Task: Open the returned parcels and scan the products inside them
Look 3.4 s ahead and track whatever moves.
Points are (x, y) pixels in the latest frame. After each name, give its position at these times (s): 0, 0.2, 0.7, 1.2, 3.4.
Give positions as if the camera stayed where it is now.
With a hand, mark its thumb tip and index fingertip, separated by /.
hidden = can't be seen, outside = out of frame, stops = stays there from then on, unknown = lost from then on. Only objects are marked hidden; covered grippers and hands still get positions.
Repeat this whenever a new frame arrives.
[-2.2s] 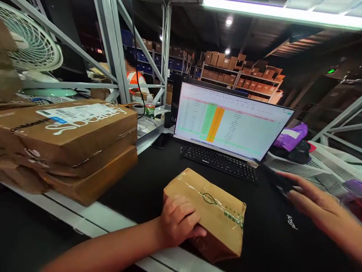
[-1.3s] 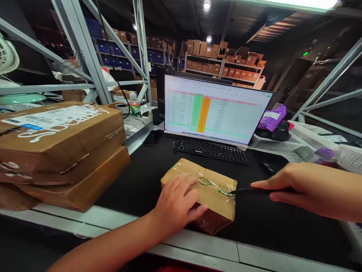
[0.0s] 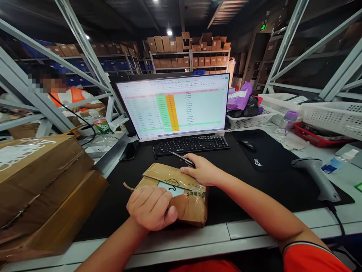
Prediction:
small brown Sbeauty cardboard box: (174, 194) (174, 195) (179, 191) (187, 195) (168, 208)
thin black box cutter: (182, 159) (182, 158) (188, 155) (195, 142) (205, 159)
left hand: (172, 205)/(172, 198) (175, 201)/(172, 196) (205, 190)/(193, 198) (204, 192)/(193, 195) (149, 257)/(162, 219)
right hand: (179, 170)/(180, 164) (181, 169)/(181, 162) (185, 167)/(185, 160) (199, 149)/(195, 151) (194, 198)/(187, 174)

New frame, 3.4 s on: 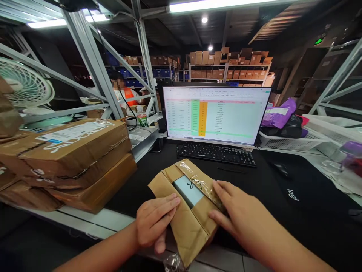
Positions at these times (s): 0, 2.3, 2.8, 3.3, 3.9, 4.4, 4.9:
small brown Sbeauty cardboard box: (187, 208) hidden (176, 187) (208, 216) (205, 221) (151, 188) (145, 189)
light blue product box: (188, 190) (188, 190) (188, 190) (202, 188) (220, 185) (253, 153) (245, 207)

